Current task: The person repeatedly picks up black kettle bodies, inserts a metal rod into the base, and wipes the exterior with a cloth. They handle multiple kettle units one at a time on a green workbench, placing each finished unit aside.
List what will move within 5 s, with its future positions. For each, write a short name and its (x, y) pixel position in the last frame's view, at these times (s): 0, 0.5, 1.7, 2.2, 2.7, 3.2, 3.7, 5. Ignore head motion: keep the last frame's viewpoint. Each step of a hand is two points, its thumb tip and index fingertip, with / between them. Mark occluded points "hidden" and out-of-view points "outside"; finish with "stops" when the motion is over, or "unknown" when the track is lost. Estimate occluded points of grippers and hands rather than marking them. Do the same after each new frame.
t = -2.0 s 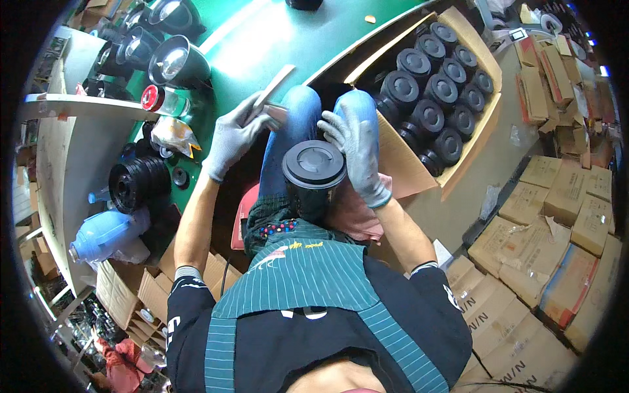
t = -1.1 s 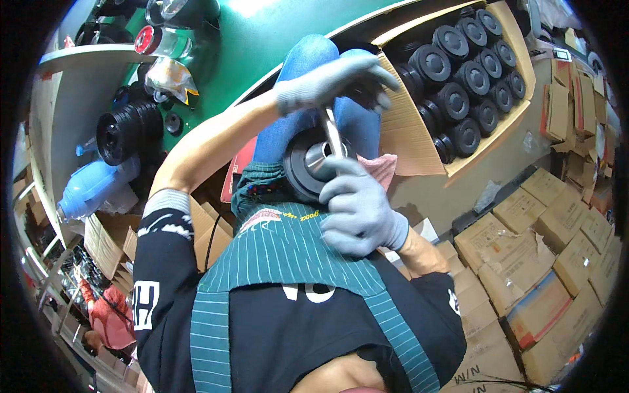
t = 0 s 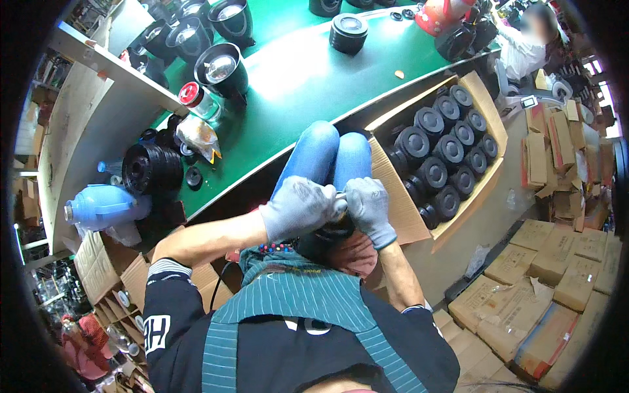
metal T-handle wrench: (339, 199) (320, 157) (264, 118) stops
black kettle body: (324, 234) (324, 221) (294, 7) (298, 10) stops
black kettle body: (232, 23) (232, 23) (232, 23) (236, 20) (291, 47) (338, 168) (301, 151) (296, 183)
round black base cap: (349, 26) (349, 26) (349, 26) (349, 26) (349, 26) (349, 26) (349, 26) (336, 176)
left hand: (337, 208)/(320, 204) (309, 169)/(305, 163) (295, 14)/outside (237, 20)/(240, 12) (271, 79)/(279, 63) (264, 175)/(270, 146) (272, 144)/(272, 129) (291, 212)/(303, 183)
right hand: (345, 188)/(350, 195) (326, 224)/(356, 184) (316, 110)/(327, 86) (317, 108)/(327, 85) (305, 89)/(295, 59) (375, 209)/(387, 196) (356, 173)/(350, 161) (328, 223)/(332, 154)

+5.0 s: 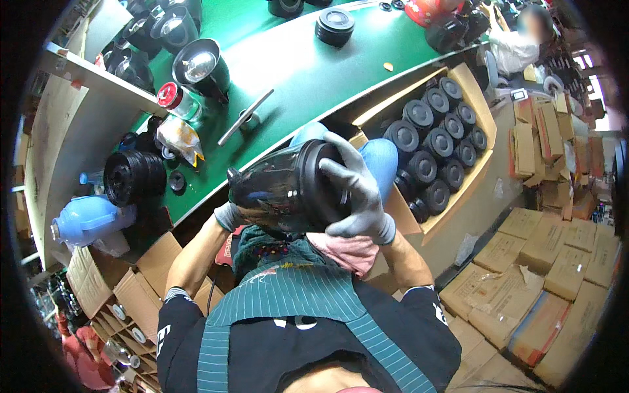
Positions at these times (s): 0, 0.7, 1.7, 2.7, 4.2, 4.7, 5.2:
black kettle body: (283, 189) (295, 192) (290, 206) (297, 203) (292, 201) (295, 202) (309, 191)
round black base cap: (326, 186) (358, 179) (343, 217) (358, 203) (361, 192) (361, 197) (369, 184)
left hand: (278, 216)/(290, 185) (259, 188)/(256, 157) (269, 192)/(292, 178) (273, 198)/(275, 160) (266, 203)/(271, 171) (264, 189)/(270, 160) (281, 188)/(285, 150)
right hand: (319, 233)/(321, 162) (369, 176)/(348, 132) (325, 270)/(316, 208) (368, 196)/(364, 151) (355, 161)/(333, 152) (356, 184)/(350, 145) (363, 207)/(379, 167)

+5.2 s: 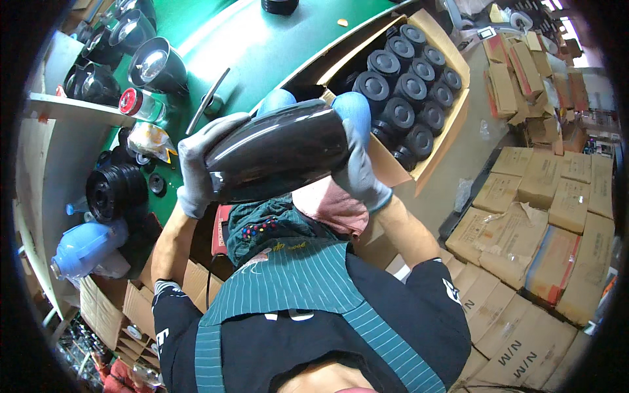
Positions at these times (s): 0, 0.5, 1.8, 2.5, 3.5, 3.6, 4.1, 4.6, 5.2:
metal T-handle wrench: (209, 101) (209, 96) (291, 154) (296, 135) (203, 106) stops
black kettle body: (277, 151) (296, 166) (291, 182) (291, 182) (319, 106) (314, 99) (265, 50) outside outside
black kettle body: hidden hidden hidden hidden hidden (134, 4) (134, 4) (134, 4) outside
round black base cap: (340, 133) (298, 149) (290, 174) (290, 174) hidden hidden hidden hidden hidden
left hand: (246, 155)/(242, 117) (208, 116)/(195, 97) (279, 98)/(298, 121) (332, 84)/(341, 105) (203, 124)/(186, 108) (226, 123)/(200, 95) (258, 61)/(251, 29) outside outside
right hand: (337, 155)/(344, 111) (294, 171)/(295, 124) (340, 197)/(331, 206) (277, 219)/(262, 203) (360, 108)/(326, 97) (359, 101)/(326, 89) (318, 58)/(283, 61) (262, 87)/(266, 74) (258, 89)/(262, 75)

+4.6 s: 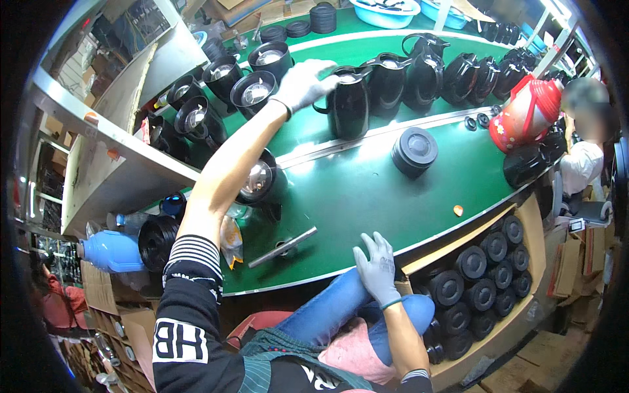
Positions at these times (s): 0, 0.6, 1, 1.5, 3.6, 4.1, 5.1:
black kettle body: (271, 63) (286, 29) (314, 190) (315, 289) (295, 351) (298, 351) (304, 357)
round black base cap: (418, 147) (418, 147) (418, 147) (418, 147) (354, 358) (357, 373) (365, 366)
left hand: (336, 83)/(332, 66) (275, 38)/(282, 27) (270, 202)/(289, 193) (270, 286)/(271, 256) (251, 325)/(259, 313) (271, 322)/(280, 306) (277, 338)/(290, 323)
right hand: (355, 251)/(366, 236) (350, 253)/(362, 237) (323, 264)/(332, 217) (326, 343)/(343, 337) (365, 344)/(360, 298) (365, 367)/(367, 322) (375, 352)/(369, 314)

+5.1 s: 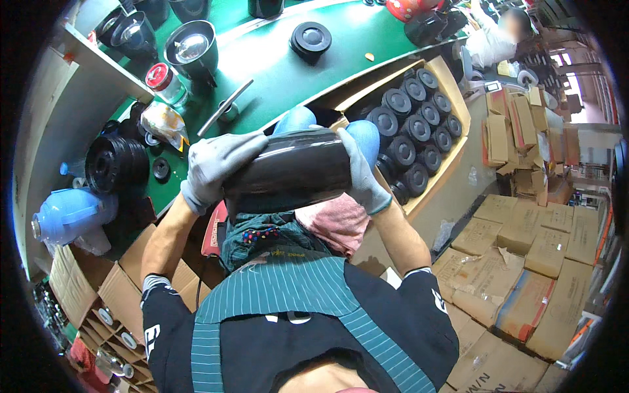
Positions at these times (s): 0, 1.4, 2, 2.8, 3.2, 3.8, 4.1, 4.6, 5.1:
metal T-handle wrench: (226, 108) (321, 156) (302, 174) (327, 186) (310, 184) (311, 163) (308, 181) (328, 163) (237, 91)
black kettle body: (285, 171) (303, 200) (303, 200) (303, 200) (303, 200) (303, 200) (303, 200) (303, 200) (304, 192)
round black base cap: (345, 161) (312, 188) (312, 188) (312, 188) (312, 188) (312, 188) (312, 188) (312, 188) (310, 179)
left hand: (251, 167)/(259, 135) (316, 167)/(328, 137) (297, 139)/(291, 113) (395, 153)/(392, 180) (320, 104)/(326, 90) (309, 184)/(286, 180) (310, 170)/(293, 176) (321, 147)/(308, 146) (246, 101)/(239, 98)
right hand: (347, 137)/(323, 121) (386, 135)/(354, 115) (349, 148)/(347, 171) (275, 237)/(283, 223) (360, 114)/(312, 106) (353, 120)/(340, 121) (339, 163)/(342, 180) (341, 178)/(346, 170) (320, 204)/(322, 162)

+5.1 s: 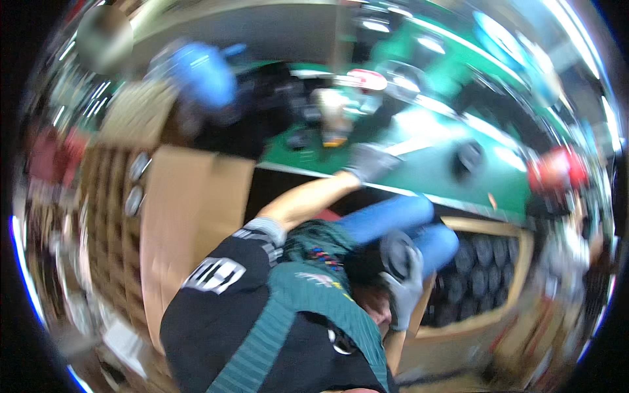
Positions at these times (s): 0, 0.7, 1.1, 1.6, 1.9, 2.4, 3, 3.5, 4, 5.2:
black kettle body: (381, 259) (458, 136) (474, 102) (470, 90) stops
black kettle body: hidden (430, 56) (430, 56) (433, 63) (438, 60) (457, 169) (379, 186) (358, 177) (370, 199) (398, 225)
round black base cap: (469, 157) (469, 157) (469, 157) (469, 157) (469, 157) (469, 157) (469, 157) (467, 152) (426, 219) (434, 254)
left hand: (397, 163)/(393, 155) (437, 150)/(451, 129) (471, 109)/(476, 95) (447, 71)/(450, 56) (426, 62)/(435, 57) (428, 166)/(452, 165) (353, 180)/(361, 165) (350, 187)/(359, 176) (344, 189)/(355, 181) (377, 194)/(388, 181)
right hand: (382, 277)/(410, 252) (466, 193)/(443, 179) (445, 211)/(427, 196) (443, 208)/(425, 195) (444, 201)/(432, 189) (436, 200)/(454, 183) (414, 223)/(420, 205) (446, 158)/(475, 143) (389, 243)/(440, 192) (444, 251)/(447, 227)

